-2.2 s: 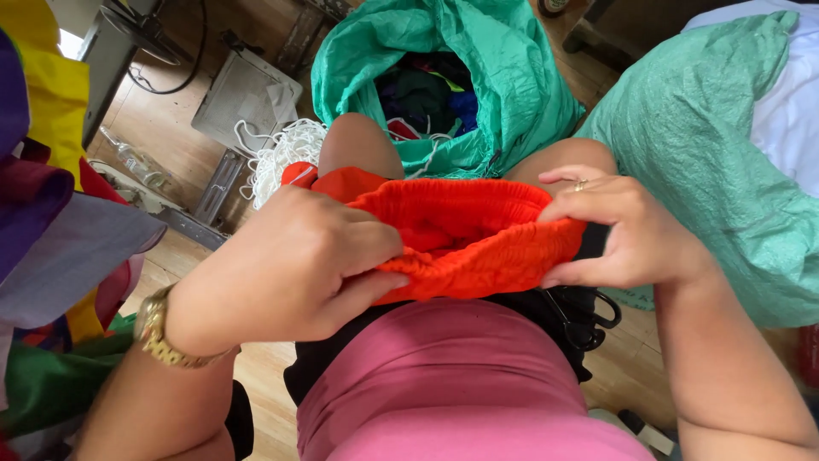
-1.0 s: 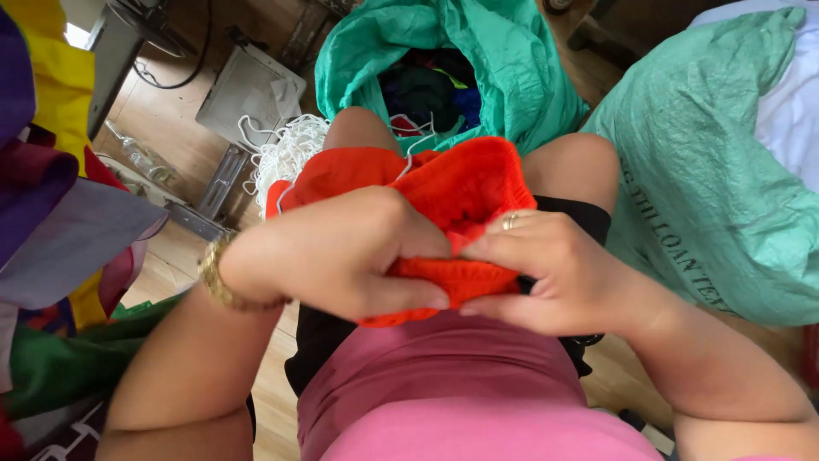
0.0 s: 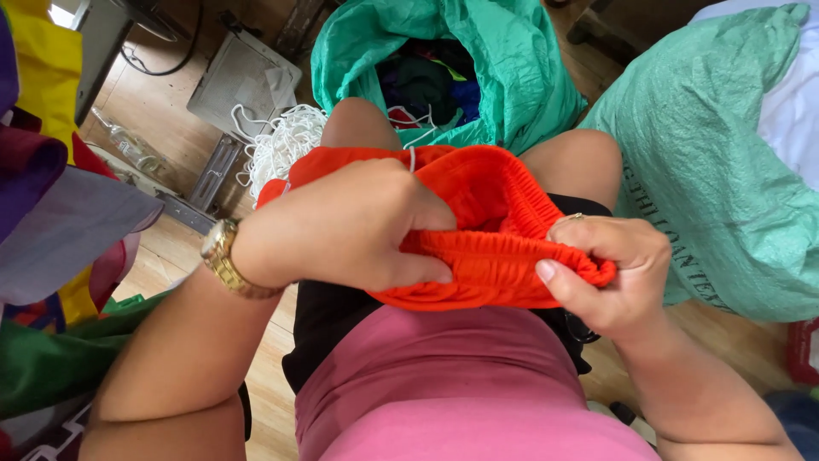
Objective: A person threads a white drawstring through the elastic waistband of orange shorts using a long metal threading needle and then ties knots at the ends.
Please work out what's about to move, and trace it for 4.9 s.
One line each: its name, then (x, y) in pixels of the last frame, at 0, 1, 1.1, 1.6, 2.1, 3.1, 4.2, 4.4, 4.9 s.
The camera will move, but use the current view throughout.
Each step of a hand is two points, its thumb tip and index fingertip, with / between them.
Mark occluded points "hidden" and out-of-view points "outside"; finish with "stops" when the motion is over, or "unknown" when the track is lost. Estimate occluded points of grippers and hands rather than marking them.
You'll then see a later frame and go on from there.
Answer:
orange shorts: (461, 224) (442, 201) (443, 199) (456, 220) (466, 207) (450, 227) (446, 256) (463, 241) (467, 246)
white drawstring: (413, 156) (410, 162) (409, 164) (404, 162) (398, 159) (386, 159) (345, 136) (343, 135) (340, 143)
left hand: (443, 279)/(396, 254) (484, 293)/(443, 275) (478, 292)/(442, 273) (447, 308)/(406, 273) (466, 273)/(438, 266) (454, 289)/(405, 279) (460, 252)/(396, 262) (446, 289)/(420, 265) (476, 302)/(465, 280)
right hand: (537, 260)/(556, 274) (519, 268)/(535, 274) (520, 280)/(515, 252) (502, 298)/(501, 264) (491, 303)/(503, 239) (536, 337)/(512, 261) (511, 295)/(510, 244) (527, 276)/(547, 268) (567, 284)/(584, 272)

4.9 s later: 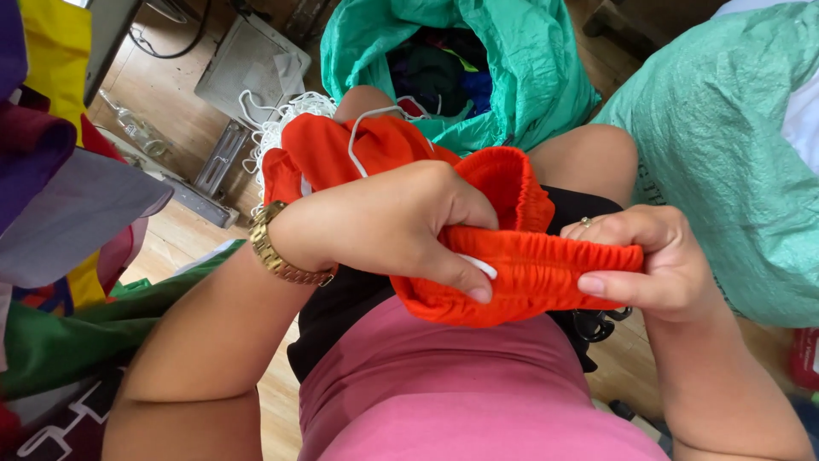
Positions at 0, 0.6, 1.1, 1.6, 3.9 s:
orange shorts: (480, 243) (483, 248) (428, 179) (432, 220) (208, 128)
white drawstring: (356, 134) (358, 156) (462, 132) (466, 203) (460, 200)
metal threading needle: hidden (511, 300) (499, 170) (532, 317) (561, 216)
left hand: (489, 301)/(477, 277) (498, 307)/(504, 290) (512, 232)/(507, 183) (524, 360)/(509, 331) (46, 235)/(31, 65)
right hand: (580, 284)/(598, 274) (574, 294)/(588, 282) (525, 274)/(530, 231) (572, 331)/(550, 285) (640, 232)/(632, 238)

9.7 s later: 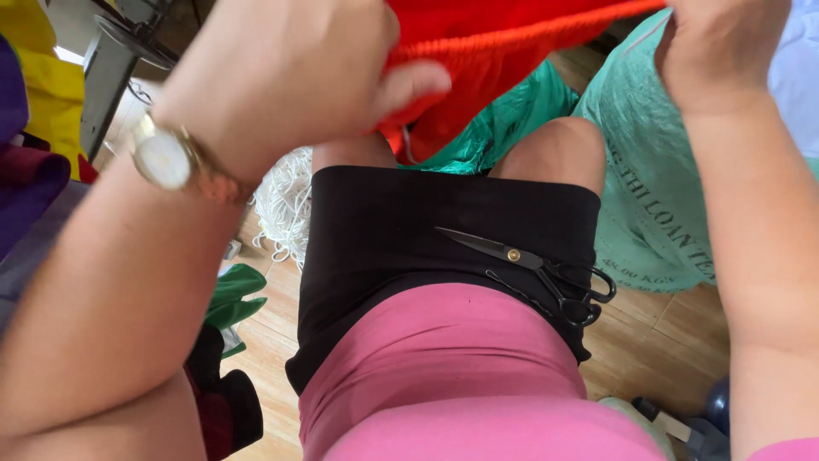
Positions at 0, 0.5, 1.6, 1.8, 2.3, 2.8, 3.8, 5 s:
orange shorts: (480, 58) (324, 174) (396, 135) stops
white drawstring: hidden hidden (502, 135) (497, 126) (488, 86) (495, 121) (511, 274) (509, 221)
black tailor scissors: (535, 264) (535, 264) (535, 264) (527, 262) (549, 253) (556, 227) (578, 255) (563, 208)
left hand: (437, 89)/(341, 89) (122, 283)/(103, 271) (506, 139)/(501, 153) (495, 130)/(494, 147) (487, 88)/(491, 101) (493, 124)/(497, 145) (497, 282)/(485, 300) (495, 222)/(506, 218)

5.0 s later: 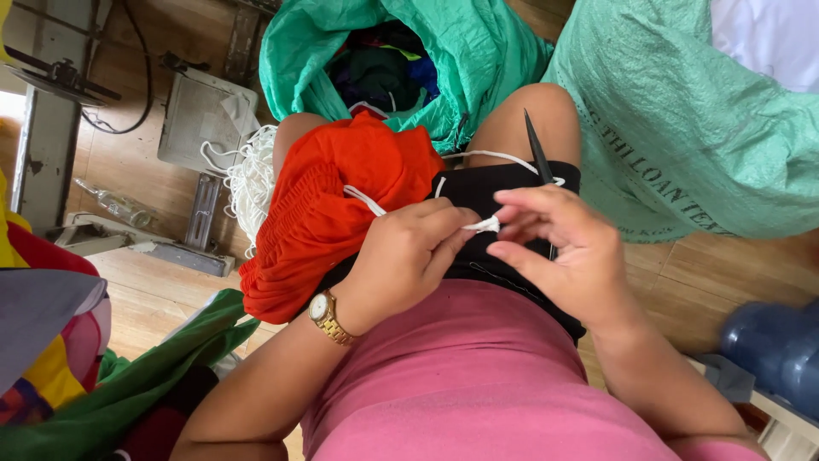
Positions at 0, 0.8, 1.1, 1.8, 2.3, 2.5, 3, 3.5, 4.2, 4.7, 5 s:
white drawstring: (484, 225) (463, 200) (477, 185) (355, 199) (364, 218) (371, 224) (382, 225) (387, 217) (375, 212) (379, 237) (382, 234)
left hand: (469, 230)/(481, 222) (457, 209)/(451, 196) (469, 200)/(461, 191) (323, 162)/(320, 169) (349, 250)/(353, 269) (359, 252)/(365, 271) (378, 235)/(384, 236) (396, 235)/(384, 228) (378, 219)/(372, 214) (380, 242)/(377, 242) (375, 240)/(378, 240)
right hand: (495, 246)/(502, 200) (470, 215)/(480, 177) (445, 202)/(432, 175) (376, 233)/(389, 195) (373, 247)/(349, 218) (378, 250)/(364, 227) (386, 227)/(383, 229) (391, 216)/(399, 222) (393, 235)/(391, 218) (384, 239)/(377, 226) (388, 233)/(384, 226)

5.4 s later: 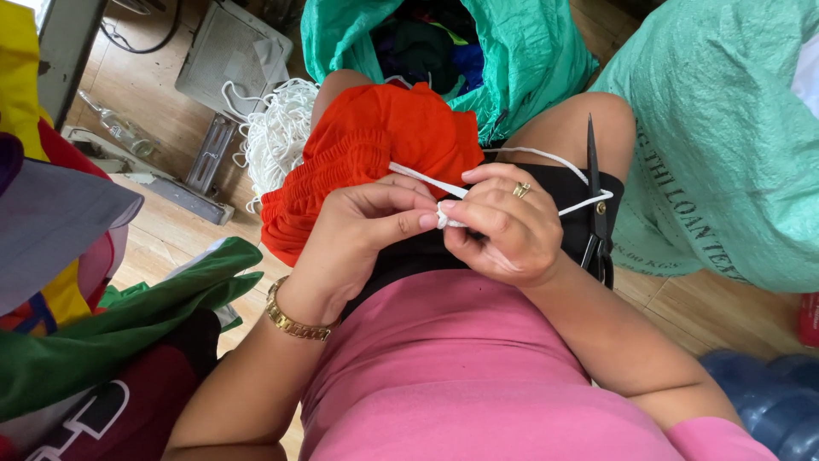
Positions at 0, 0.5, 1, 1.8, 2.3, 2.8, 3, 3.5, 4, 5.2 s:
white drawstring: (444, 211) (446, 202) (433, 201) (437, 205) (421, 196) (447, 176) (444, 178) (421, 173) (428, 170) (426, 161)
left hand: (435, 220)/(434, 211) (436, 194)/(430, 198) (428, 194)/(422, 191) (437, 216)/(431, 209) (402, 205)/(408, 199) (434, 201)/(431, 216) (437, 210)/(441, 225) (428, 196)/(435, 197) (433, 206)/(419, 224) (416, 185)/(415, 196)
right hand: (446, 213)/(449, 207) (450, 210)/(450, 201) (437, 215)/(435, 198) (439, 206)/(440, 208) (433, 186)/(431, 189) (415, 100)/(434, 73) (417, 84)/(436, 76) (439, 139)/(420, 120) (419, 77)/(432, 72) (433, 145)/(437, 148)

